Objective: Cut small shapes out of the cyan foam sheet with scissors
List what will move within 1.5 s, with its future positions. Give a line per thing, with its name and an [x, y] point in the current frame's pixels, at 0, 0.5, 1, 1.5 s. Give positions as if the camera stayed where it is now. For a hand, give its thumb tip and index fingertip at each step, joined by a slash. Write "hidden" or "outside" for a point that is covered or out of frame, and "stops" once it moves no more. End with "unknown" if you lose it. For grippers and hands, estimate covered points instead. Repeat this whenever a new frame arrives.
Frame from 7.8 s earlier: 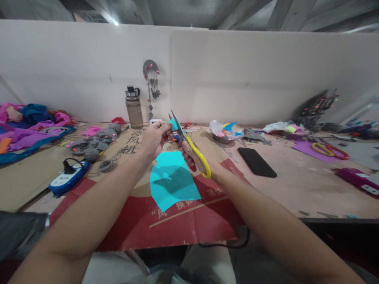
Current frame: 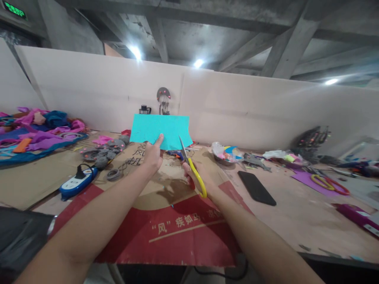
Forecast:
left hand: [164, 133]/[159, 130] [164, 133]/[160, 132] [164, 133]/[160, 132] [172, 137]/[164, 132]

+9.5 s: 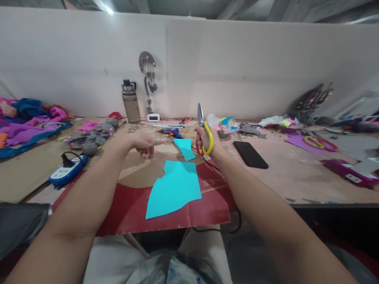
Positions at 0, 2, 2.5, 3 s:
scissors with yellow and red handles: [204, 130] hidden hidden [183, 138]
tapered cyan foam piece: [185, 148] [158, 127] [174, 135] [153, 117]
left hand: [166, 143]/[159, 143] [158, 118]/[155, 120] [180, 129]/[180, 132] [159, 120]/[156, 121]

